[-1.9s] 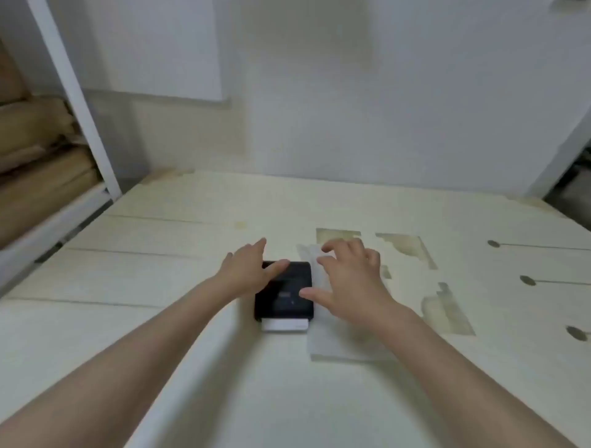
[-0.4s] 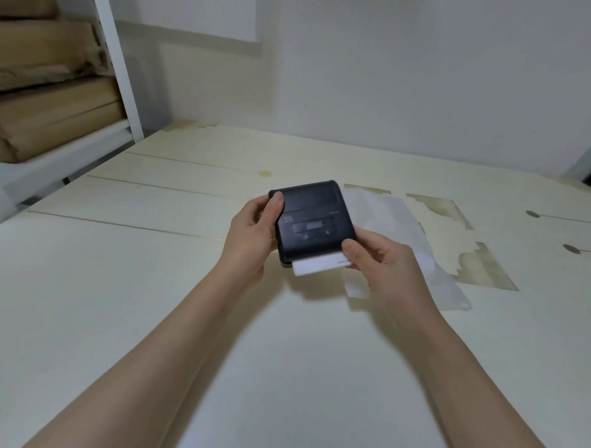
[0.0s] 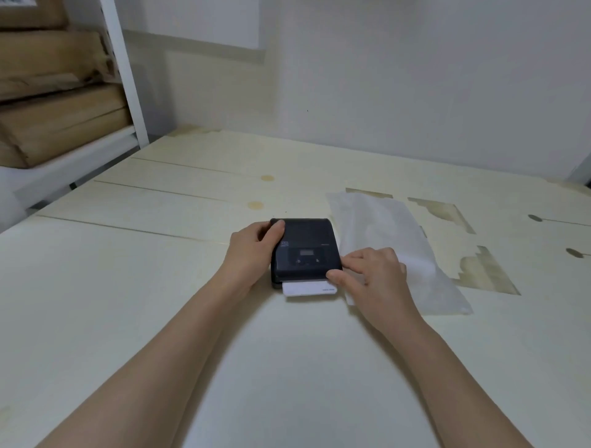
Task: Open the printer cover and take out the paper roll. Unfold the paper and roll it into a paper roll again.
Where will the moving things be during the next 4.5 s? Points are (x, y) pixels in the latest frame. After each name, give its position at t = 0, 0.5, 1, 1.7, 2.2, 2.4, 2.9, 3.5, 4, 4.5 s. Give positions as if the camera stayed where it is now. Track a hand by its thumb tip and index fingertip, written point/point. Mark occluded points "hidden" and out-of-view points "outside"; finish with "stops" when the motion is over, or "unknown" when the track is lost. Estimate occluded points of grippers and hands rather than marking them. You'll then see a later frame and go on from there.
black portable printer: (305, 251) (303, 246) (304, 228) (316, 233) stops
white paper slip: (309, 288) (303, 265) (303, 265) (342, 237) (509, 295) (511, 288) (528, 299) (556, 318) stops
translucent white plastic bag: (395, 242) (395, 242) (395, 242) (395, 242) (395, 242) (395, 242) (432, 243) (441, 258) (425, 268) (459, 230)
left hand: (279, 219)/(284, 227) (258, 225)/(280, 214) (272, 228)/(274, 188) (309, 222)/(291, 175) (430, 310)/(434, 274) (421, 282)/(435, 275) (479, 291)/(470, 286) (401, 261)/(400, 264) (418, 250)/(380, 226) (444, 213)/(442, 169)
right hand: (331, 266)/(333, 257) (335, 233)/(338, 233) (330, 182)/(348, 179) (370, 243)/(357, 234) (494, 314)/(493, 301) (478, 314)/(468, 286) (481, 296)/(478, 296) (525, 304)/(520, 305) (458, 261)/(480, 248) (485, 220)/(499, 207)

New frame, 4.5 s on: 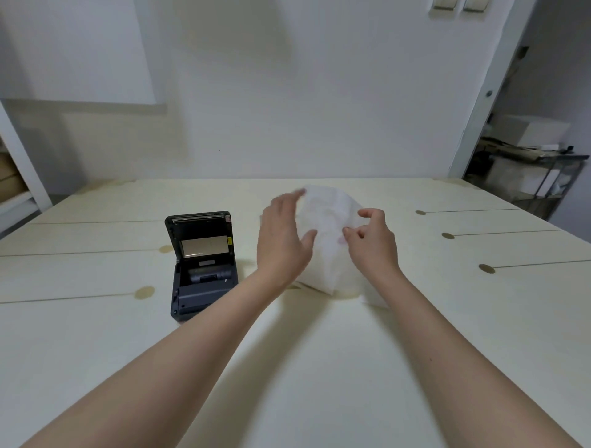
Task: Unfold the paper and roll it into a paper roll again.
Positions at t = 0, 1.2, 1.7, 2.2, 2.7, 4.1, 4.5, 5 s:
translucent white plastic bag: (328, 238) (311, 238) stops
white paper roll: hidden (319, 284) (329, 272) (306, 259) (296, 272) (296, 285) stops
left hand: (313, 227)/(303, 191) (318, 307)/(299, 269) (312, 295)/(297, 246) (277, 258)/(280, 247) (288, 281)/(285, 246) (288, 280)/(293, 258) (287, 280)/(291, 260) (288, 279)/(291, 263)
right hand: (350, 225)/(360, 213) (328, 291)/(329, 273) (329, 280)/(338, 258) (309, 265)/(314, 251) (295, 285)/(301, 259) (312, 269)/(300, 269) stops

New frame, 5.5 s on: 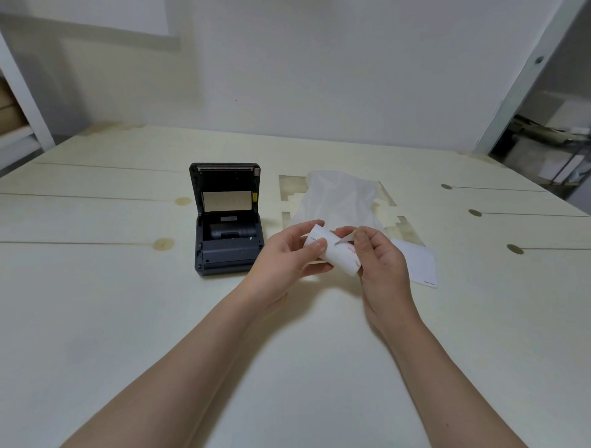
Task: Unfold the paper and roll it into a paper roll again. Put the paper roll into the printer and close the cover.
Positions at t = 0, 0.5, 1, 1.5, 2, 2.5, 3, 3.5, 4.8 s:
white paper roll: (332, 249) (333, 249) (332, 250) (325, 238) (310, 232) (314, 223) (311, 222) (258, 232) (219, 212)
small white sticker: (345, 238) (349, 235) (351, 238) (349, 234) (349, 245) (349, 253) stops
left hand: (323, 242)/(322, 225) (320, 244)/(322, 225) (324, 250)/(329, 235) (321, 243)/(323, 229) (305, 236)/(307, 225) (305, 233)/(301, 222) (301, 234)/(297, 220) (247, 237)/(242, 196) (209, 228)/(212, 203)
right hand: (356, 230)/(342, 238) (358, 226)/(342, 233) (363, 230)/(350, 234) (362, 234)/(354, 237) (382, 224)/(375, 225) (353, 246)/(365, 243) (360, 227)/(353, 220) (279, 216)/(267, 217) (248, 205)/(234, 196)

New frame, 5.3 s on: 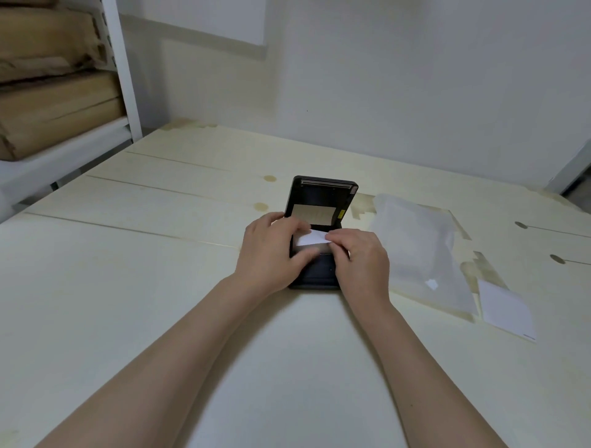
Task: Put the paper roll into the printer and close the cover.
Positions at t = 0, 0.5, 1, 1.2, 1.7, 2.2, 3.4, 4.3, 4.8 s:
black portable printer: (318, 231) (318, 231) (318, 231) (318, 231) (318, 231) (318, 231) (332, 243) (331, 243) (327, 243)
white paper roll: (313, 241) (323, 250) (333, 256) (336, 252) (339, 255) (337, 256) (339, 278) (339, 278) (333, 279)
left hand: (316, 246)/(308, 226) (325, 291)/(314, 233) (323, 284)/(323, 237) (323, 275)/(327, 242) (331, 282)/(329, 235) (319, 257)/(321, 222) (316, 263)/(286, 228) (322, 269)/(315, 230) (305, 249)/(314, 232)
right hand: (338, 243)/(328, 238) (339, 255)/(329, 251) (344, 263)/(335, 249) (348, 264)/(340, 246) (343, 272)/(341, 269) (367, 185)/(374, 161) (352, 253)/(344, 237) (347, 256)/(336, 253) (336, 223)/(342, 212)

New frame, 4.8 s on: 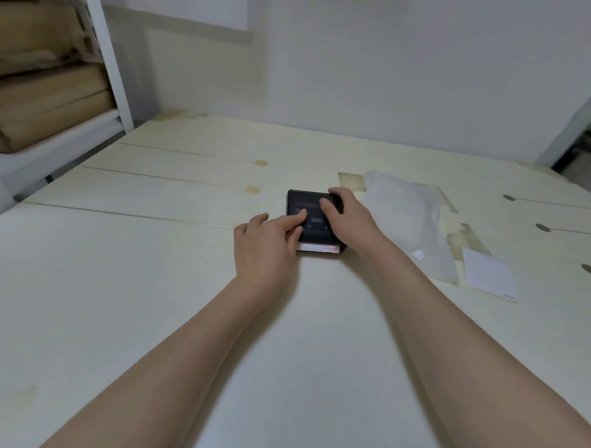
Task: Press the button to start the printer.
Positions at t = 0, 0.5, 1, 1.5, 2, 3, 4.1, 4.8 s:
black portable printer: (314, 217) (322, 227) (322, 213) (317, 220) (314, 219) (305, 213) (302, 207) (320, 201)
white paper roll: (319, 248) (300, 260) (290, 232) (278, 204) (275, 204) (270, 186) hidden (315, 236)
left hand: (294, 223)/(302, 208) (286, 223)/(291, 182) (290, 203)/(293, 213) (271, 207)/(279, 233) (262, 204)/(269, 210) (276, 194)/(275, 196) (263, 181)/(276, 193) (312, 217)/(300, 199)
right hand: (323, 199)/(329, 189) (323, 214)/(338, 200) (334, 216)/(328, 205) (325, 226)/(327, 202) (325, 226)/(326, 203) (341, 210)/(324, 201) (335, 203)/(317, 202) (351, 200)/(339, 203)

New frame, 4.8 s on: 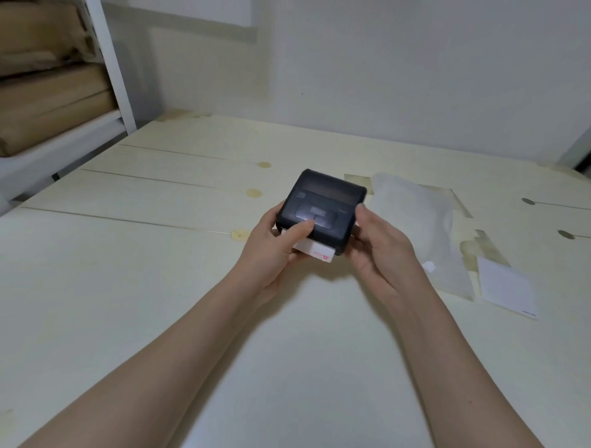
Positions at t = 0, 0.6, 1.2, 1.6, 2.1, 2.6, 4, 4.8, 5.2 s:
black portable printer: (320, 211) (321, 216) (321, 216) (320, 215) (320, 215) (319, 215) (324, 212) (324, 212) (313, 201)
white paper roll: (315, 249) (319, 261) (320, 261) (320, 260) (320, 260) (319, 259) (320, 256) (321, 255) (312, 249)
left hand: (313, 226)/(301, 205) (312, 232)/(290, 210) (312, 232)/(289, 202) (313, 231)/(289, 201) (313, 230)/(289, 201) (312, 231)/(289, 202) (300, 219)/(295, 199) (300, 219)/(296, 199) (288, 209)/(282, 193)
right hand: (356, 208)/(343, 209) (333, 238)/(340, 201) (333, 236)/(335, 200) (335, 232)/(332, 201) (335, 234)/(334, 202) (334, 236)/(336, 201) (336, 239)/(347, 196) (336, 240)/(346, 197) (347, 210)/(344, 200)

